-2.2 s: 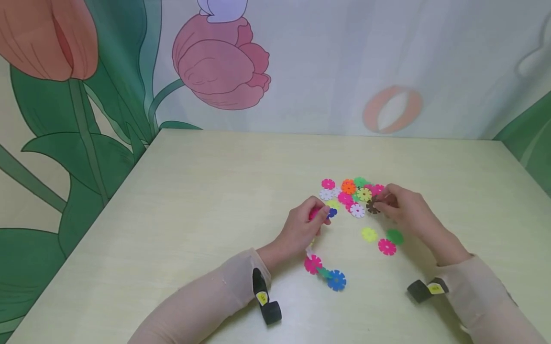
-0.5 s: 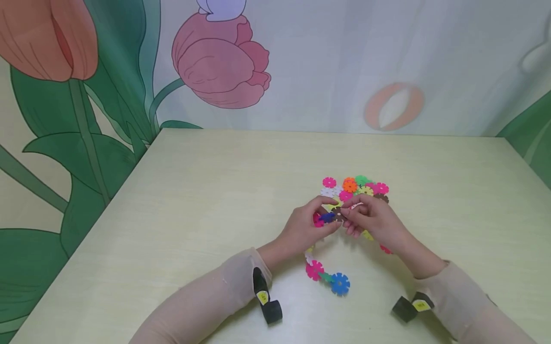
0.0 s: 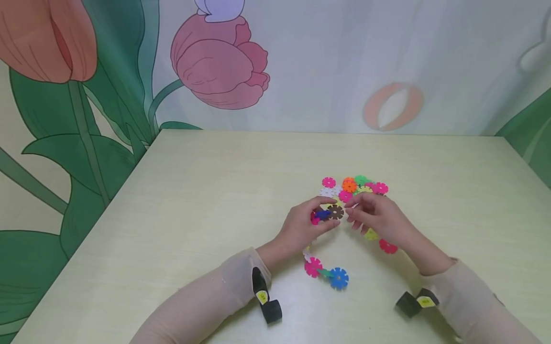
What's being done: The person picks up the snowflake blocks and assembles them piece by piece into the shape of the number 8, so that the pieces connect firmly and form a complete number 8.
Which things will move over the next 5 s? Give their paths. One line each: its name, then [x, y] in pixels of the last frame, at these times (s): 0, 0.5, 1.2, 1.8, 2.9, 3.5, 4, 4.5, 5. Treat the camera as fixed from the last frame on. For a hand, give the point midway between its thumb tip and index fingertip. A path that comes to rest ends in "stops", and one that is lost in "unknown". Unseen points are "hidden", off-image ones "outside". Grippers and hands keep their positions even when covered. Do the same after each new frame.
multicolored chain of snowflake blocks: [309, 253] [308, 255] [309, 252] [308, 252] [307, 255] [316, 254] [320, 262] [317, 260] [314, 256]
brown snowflake block: [336, 211] [336, 214] [332, 208] [332, 211] [331, 214] [332, 211] [323, 211] [315, 211] [311, 210]
yellow snowflake block: [371, 234] [371, 234] [369, 230] [363, 219] [342, 217] [342, 209] [338, 214] hidden hidden
left hand: [334, 210] [332, 213] [329, 208] [328, 210] [331, 213] [331, 208] [330, 210] [325, 206] [322, 203]
right hand: [341, 208] [353, 214] [360, 229] [357, 219] [341, 222] [341, 211] [335, 215] [354, 218] [374, 241]

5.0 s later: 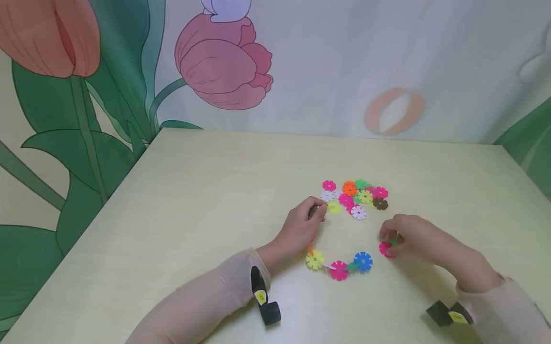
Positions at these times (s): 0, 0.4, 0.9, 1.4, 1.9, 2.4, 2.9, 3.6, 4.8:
pink snowflake block: [387, 249] [388, 249] [385, 248] [365, 221] [346, 211] [342, 212] [341, 214] [334, 212] [328, 212]
right hand: [374, 244] [377, 246] [371, 244] [358, 219] [342, 208] [337, 209] [336, 208] [337, 208] [344, 190]

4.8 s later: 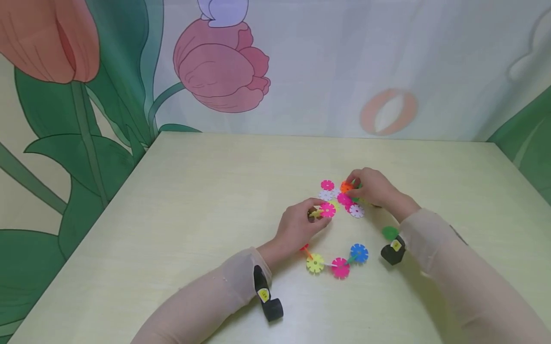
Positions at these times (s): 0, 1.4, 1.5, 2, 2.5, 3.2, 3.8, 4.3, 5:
pink snowflake block: [327, 210] [325, 207] [325, 207] [323, 207] [323, 207] [312, 210] stops
orange snowflake block: [346, 187] [340, 208] [339, 208] [336, 209] [335, 207] [328, 208] stops
right hand: [341, 189] [340, 210] [339, 211] [336, 213] [335, 209] [339, 205] [342, 197] stops

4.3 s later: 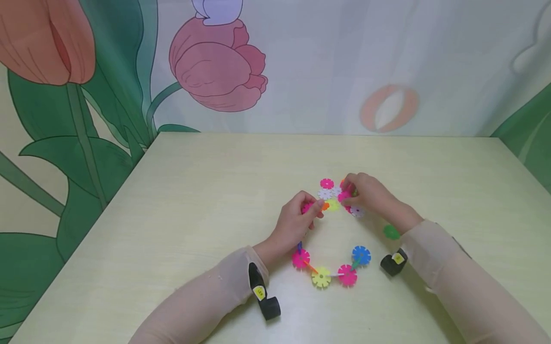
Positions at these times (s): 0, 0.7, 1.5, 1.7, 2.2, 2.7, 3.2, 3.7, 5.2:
pink snowflake block: [307, 207] [307, 208] [308, 211] [308, 212] [319, 217] [319, 218] [320, 218] [317, 216] [314, 215]
pink snowflake block: [344, 197] [345, 197] [335, 209] [334, 211] [337, 208] [337, 207] [339, 209] [339, 207] [337, 203]
right hand: [337, 195] [341, 196] [330, 206] stops

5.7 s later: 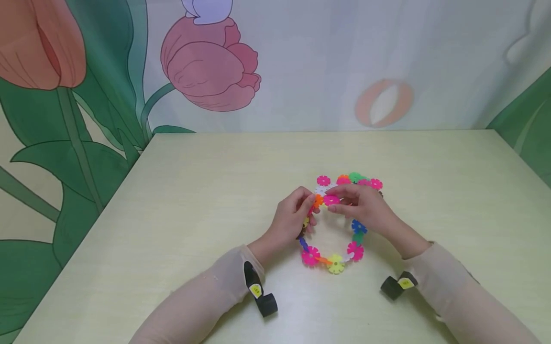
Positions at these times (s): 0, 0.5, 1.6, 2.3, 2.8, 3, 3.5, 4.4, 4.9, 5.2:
multicolored chain of snowflake blocks: [311, 256] [312, 258] [308, 262] [304, 262] [302, 266] [302, 266] [301, 266] [302, 265] [307, 266] [309, 265]
brown snowflake block: [301, 232] [303, 233] hidden hidden [293, 244] [292, 244] [293, 244] [294, 243] [294, 243] [298, 248]
yellow snowflake block: [306, 223] [307, 223] hidden hidden hidden hidden hidden hidden hidden [299, 237]
pink snowflake block: [312, 212] [313, 213] hidden [305, 210] hidden hidden hidden hidden hidden [303, 229]
orange snowflake block: [319, 202] [320, 202] [319, 210] [310, 206] [308, 211] [307, 212] [306, 212] [306, 210] hidden hidden
pink snowflake block: [331, 201] [333, 199] [328, 204] [321, 201] [318, 207] [317, 207] [316, 207] [317, 205] [314, 205] [312, 207]
pink snowflake block: [343, 181] [343, 181] [343, 181] [343, 181] [343, 181] [342, 182] [344, 182] [327, 204] [324, 205] [323, 207]
right hand: [324, 199] [325, 198] [322, 204] [333, 194] [343, 182] [338, 182] [339, 182] [326, 208] stops

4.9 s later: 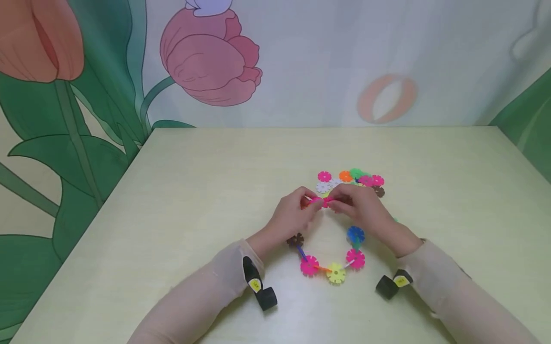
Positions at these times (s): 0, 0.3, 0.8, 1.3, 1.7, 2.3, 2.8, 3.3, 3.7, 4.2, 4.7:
brown snowflake block: [295, 239] [299, 245] [299, 246] [301, 248] [302, 249] stops
pink snowflake block: [315, 202] [313, 203] [307, 201] [306, 203] [307, 204] [305, 202] [307, 207] [309, 212] [308, 213] hidden hidden
white snowflake block: [358, 204] [358, 204] [358, 204] [359, 202] [358, 200] [359, 201] [359, 200] [359, 199] [359, 199] [353, 196] [338, 202]
right hand: [324, 203] [325, 203] [346, 195] [352, 202] [350, 196] [350, 197] [350, 196] [350, 196] [349, 197] [345, 194] [331, 199]

